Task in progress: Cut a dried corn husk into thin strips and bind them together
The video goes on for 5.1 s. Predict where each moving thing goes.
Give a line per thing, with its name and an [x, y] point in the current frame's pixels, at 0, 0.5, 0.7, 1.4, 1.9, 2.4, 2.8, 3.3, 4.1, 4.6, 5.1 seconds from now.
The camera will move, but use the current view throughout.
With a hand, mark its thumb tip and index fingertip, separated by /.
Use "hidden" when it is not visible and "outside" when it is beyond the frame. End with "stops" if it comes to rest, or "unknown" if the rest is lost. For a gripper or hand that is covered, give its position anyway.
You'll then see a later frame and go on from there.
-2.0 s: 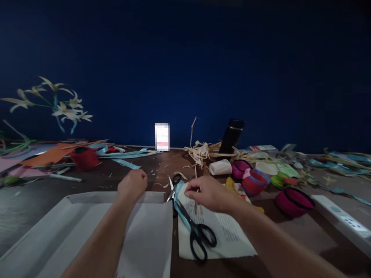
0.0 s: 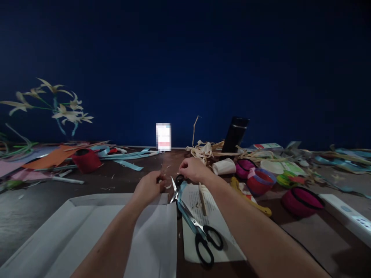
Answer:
small bunch of corn husk strips: hidden hidden hidden [203, 194] [200, 202] [197, 200] [200, 193] [194, 193] [195, 199] stops
left hand: [163, 182]/[164, 182] [156, 178]/[158, 179] [154, 178]/[155, 179] [196, 194]/[198, 196] [194, 194]/[194, 198] [191, 191]/[192, 195] [200, 190]/[198, 197] [193, 190]/[192, 196] [191, 193]/[190, 197] stops
right hand: [183, 172]/[180, 172] [189, 176]/[187, 174] [188, 170]/[186, 171] [216, 198]/[214, 195] [208, 202]/[207, 202] [205, 200]/[205, 202] [206, 197]/[206, 201] [224, 229]/[216, 232] [215, 191]/[214, 193] [215, 189]/[215, 191] [212, 188]/[210, 190]

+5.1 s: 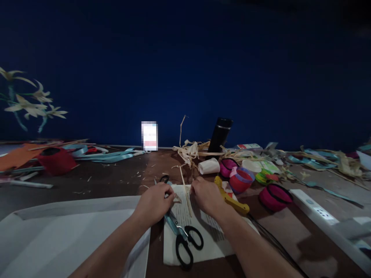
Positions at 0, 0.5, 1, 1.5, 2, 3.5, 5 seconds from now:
small bunch of corn husk strips: [176, 198] [176, 199] [175, 197] [172, 192] [170, 179] [158, 180] [162, 184]
left hand: [173, 193]/[173, 198] [173, 193]/[173, 198] [172, 192]/[172, 196] [171, 189]/[170, 195] [165, 177]/[164, 181] [155, 180]/[155, 183] [161, 186]/[162, 188]
right hand: [195, 188]/[194, 189] [193, 196]/[193, 199] unknown

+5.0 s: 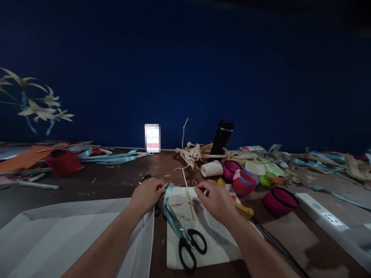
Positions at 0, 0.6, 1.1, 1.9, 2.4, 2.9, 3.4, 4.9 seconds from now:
small bunch of corn husk strips: [165, 186] [166, 186] [165, 180] [160, 173] [157, 172] [159, 173] [158, 174] [148, 168]
left hand: [164, 188]/[165, 191] [166, 188]/[166, 190] [167, 182]/[166, 189] [161, 174]/[160, 177] [158, 174]/[158, 176] [160, 173]/[159, 176] [160, 175]/[160, 178] [150, 169]/[150, 170]
right hand: [199, 188]/[198, 190] [197, 189]/[196, 192] [193, 193]/[191, 195] [192, 259]/[185, 261] [185, 164]/[182, 162] unknown

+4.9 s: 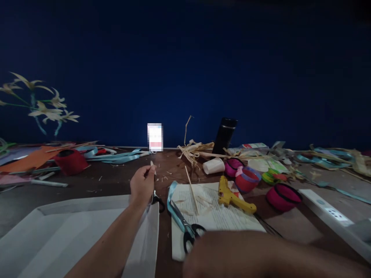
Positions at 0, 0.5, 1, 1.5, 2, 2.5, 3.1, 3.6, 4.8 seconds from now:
thin wooden stick: [191, 190] [191, 190] [191, 190] [192, 191] [193, 162] [178, 170] [183, 169] [182, 171] [172, 175]
small bunch of corn husk strips: [152, 166] [152, 165] [153, 167] [155, 168] [169, 172] [186, 177] [190, 181] [190, 183] [183, 188]
left hand: [154, 167]/[154, 168] [153, 167]/[154, 166] [154, 167]/[155, 167] [156, 169]/[156, 168] [170, 171]/[167, 171] [182, 179]/[182, 176] [187, 186]/[187, 184] [188, 186]/[187, 188] [187, 185]/[182, 193]
right hand: outside [168, 174]/[169, 170] [173, 185]/[170, 185] [197, 198]/[200, 198] [194, 187]/[193, 185] [191, 187]/[190, 183] [193, 186]/[190, 187] [193, 186]/[190, 185] [193, 195]/[184, 181]

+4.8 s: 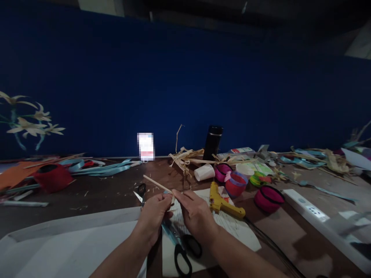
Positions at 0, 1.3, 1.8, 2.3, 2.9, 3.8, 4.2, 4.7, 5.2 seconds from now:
thin wooden stick: [161, 185] [165, 186] [166, 182] [185, 169] [187, 170] [181, 191] [183, 184] [180, 180] [182, 177]
small bunch of corn husk strips: [173, 198] [174, 196] [177, 189] [180, 193] [174, 190] [162, 192] [171, 209] [181, 199] [182, 201]
left hand: [176, 194]/[172, 203] [175, 196]/[172, 204] [175, 195]/[174, 199] [177, 198]/[174, 205] [169, 194]/[169, 197] [164, 191]/[162, 201] [169, 211]/[170, 212] [181, 202]/[178, 207] [181, 201]/[182, 206]
right hand: [183, 204]/[173, 190] [187, 203]/[175, 190] [183, 196]/[179, 183] [196, 185]/[191, 178] [199, 183]/[196, 185] [194, 202]/[196, 205] [193, 196]/[196, 201] [185, 198]/[182, 199] [185, 196]/[185, 199]

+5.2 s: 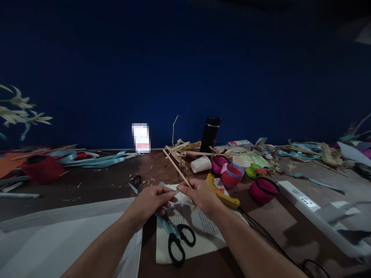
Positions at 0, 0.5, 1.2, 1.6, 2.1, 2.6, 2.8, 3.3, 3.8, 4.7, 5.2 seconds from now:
thin wooden stick: [177, 168] [177, 166] [181, 164] [182, 167] [185, 165] [188, 163] [187, 163] [179, 169] [178, 170] [177, 172] [175, 173]
small bunch of corn husk strips: [176, 192] [177, 189] [176, 189] [178, 191] [176, 189] [184, 181] [183, 181] [176, 192] stops
left hand: [175, 192]/[176, 197] [175, 193]/[174, 197] [174, 189]/[173, 197] [176, 194]/[174, 197] [174, 194]/[173, 190] [167, 192]/[167, 191] [171, 209]/[171, 208] [171, 196]/[171, 198] [176, 195]/[175, 198] [175, 193]/[173, 196] [174, 192]/[172, 198]
right hand: [179, 187]/[179, 190] [181, 183]/[182, 192] [185, 178]/[181, 187] [181, 185]/[182, 188] [181, 182]/[184, 188] [186, 178]/[185, 182] [186, 179]/[185, 183] [181, 184]/[182, 191] [179, 191]/[180, 193] [178, 193]/[180, 194] [178, 193]/[178, 195]

